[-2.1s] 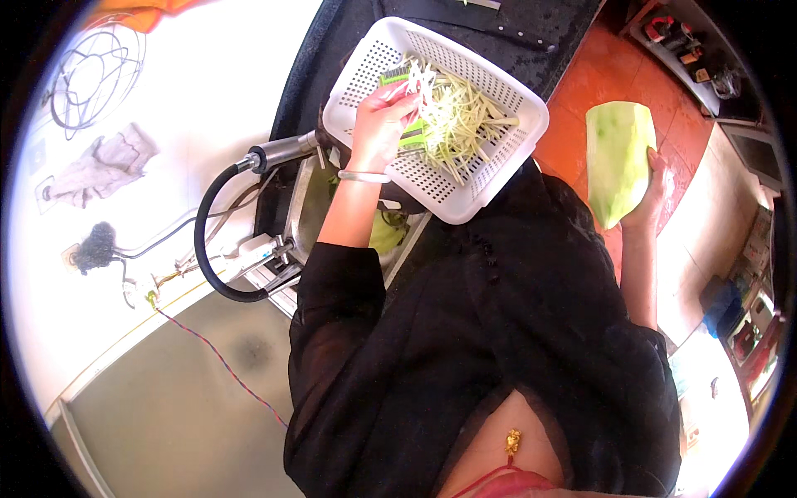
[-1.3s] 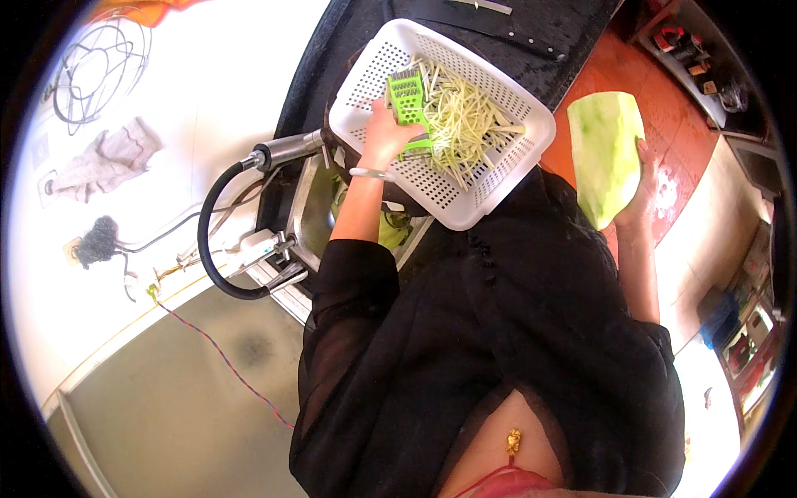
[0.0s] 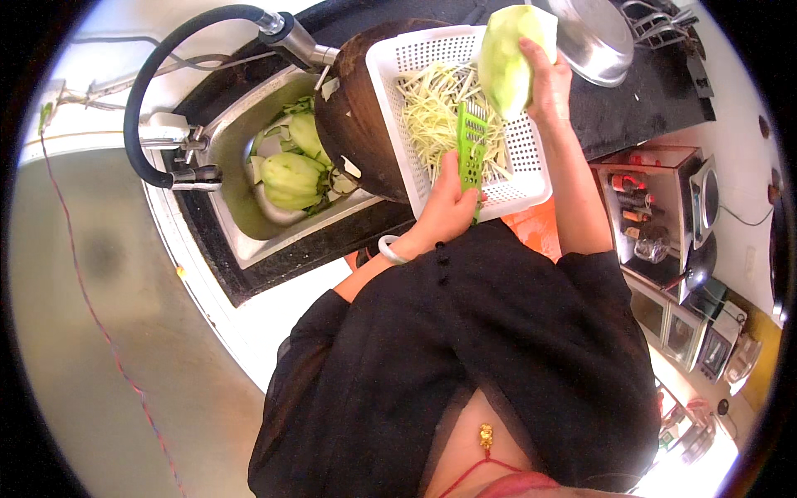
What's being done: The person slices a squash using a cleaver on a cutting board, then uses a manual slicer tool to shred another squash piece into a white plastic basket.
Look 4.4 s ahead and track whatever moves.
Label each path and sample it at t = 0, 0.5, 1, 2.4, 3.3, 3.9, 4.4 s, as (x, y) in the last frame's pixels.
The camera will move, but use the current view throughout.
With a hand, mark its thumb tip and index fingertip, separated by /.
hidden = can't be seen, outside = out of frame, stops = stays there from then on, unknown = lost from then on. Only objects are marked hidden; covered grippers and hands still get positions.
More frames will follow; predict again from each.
green hand grater: (472, 147) (453, 127) (443, 134) (464, 130) (474, 136) (477, 145) (480, 149)
short peeled squash piece: (513, 59) (479, 101) (513, 48) (501, 140) (500, 108) (502, 82) (501, 73)
left hand: (471, 182)/(466, 151) (465, 166)/(454, 138) (471, 164)/(454, 134) (475, 167)/(464, 141) (481, 175)/(474, 142) (482, 185)/(476, 152) (474, 182)/(470, 156)
right hand: (520, 41)/(519, 40) (470, 86)/(480, 76) (535, 23)/(514, 23) (494, 140)/(518, 107) (489, 108)/(525, 77) (494, 81)/(529, 58) (489, 73)/(534, 50)

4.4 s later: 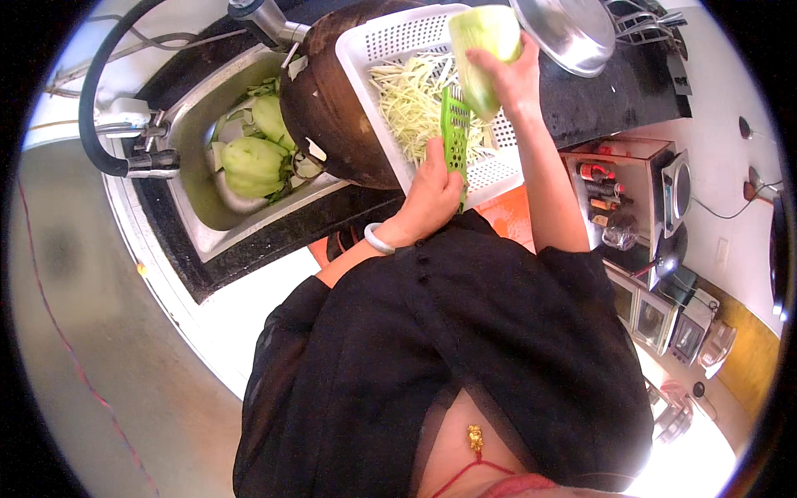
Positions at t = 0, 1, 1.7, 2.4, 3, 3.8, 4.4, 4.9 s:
white plastic basket: (430, 107) (430, 107) (430, 107) (430, 107) (430, 107) (415, 98) (264, 255) (258, 255)
green hand grater: (456, 134) (443, 121) (420, 104) (417, 95) (417, 95) (382, 100) (251, 276) (257, 272)
short peeled squash piece: (484, 56) (470, 91) (483, 80) (447, 93) (400, 79) (432, 90) (236, 235) (220, 245)
long peeled squash half: (270, 120) (270, 120) (270, 120) (270, 120) (270, 120) (270, 120) (270, 120) (299, 104)
wide peeled squash half: (254, 163) (254, 163) (254, 163) (244, 157) (267, 144) (250, 146) stops
left hand: (449, 168)/(446, 141) (449, 151)/(437, 124) (435, 132)/(420, 105) (255, 137)/(243, 143) (255, 136)/(255, 135) (373, 145)/(368, 123) (279, 324)/(256, 312) (286, 312)/(262, 298)
right hand: (471, 55)/(519, 36) (458, 95)/(503, 67) (483, 71)/(478, 66) (454, 100)/(463, 85) (347, 115)/(343, 97) (493, 129)/(483, 120) (328, 98)/(324, 97) (290, 105)/(297, 98)

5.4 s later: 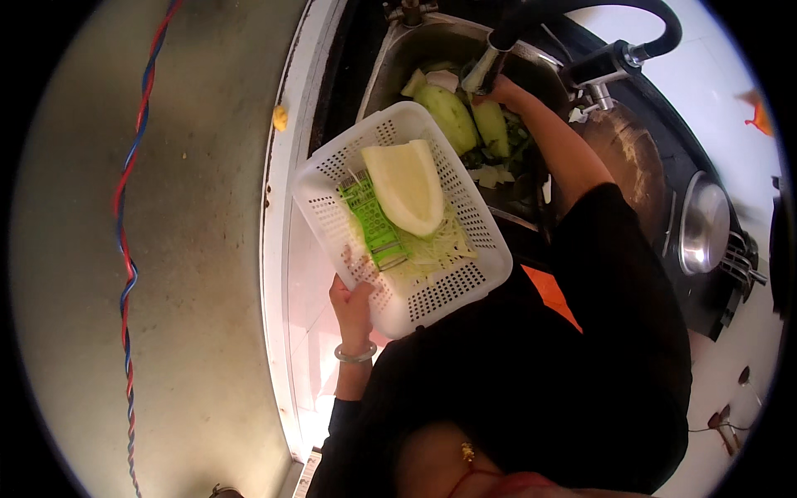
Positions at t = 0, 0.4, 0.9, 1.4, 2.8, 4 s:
white plastic basket: (403, 218) (407, 220) (427, 221) (393, 216) (390, 208) (398, 199)
green hand grater: (372, 224) (377, 216) (356, 198) (335, 179) (337, 166) (341, 171)
short peeled squash piece: (405, 186) (408, 189) (451, 173) (405, 177) (387, 176) (401, 157)
long peeled squash half: (491, 124) (508, 85) (420, 235) (368, 234) (380, 216) (365, 179)
wide peeled squash half: (448, 117) (448, 117) (444, 113) (439, 110) (527, 147) (378, 228)
left hand: (369, 285)/(360, 253) (370, 273)/(356, 238) (381, 259)/(383, 232) (354, 274)/(347, 243) (365, 256)/(360, 230) (378, 275)/(375, 250)
right hand: (476, 97)/(479, 87) (505, 110)/(503, 91) (468, 259)/(458, 257) (440, 124)/(458, 109) (542, 122)/(527, 119) (419, 117)/(426, 113)

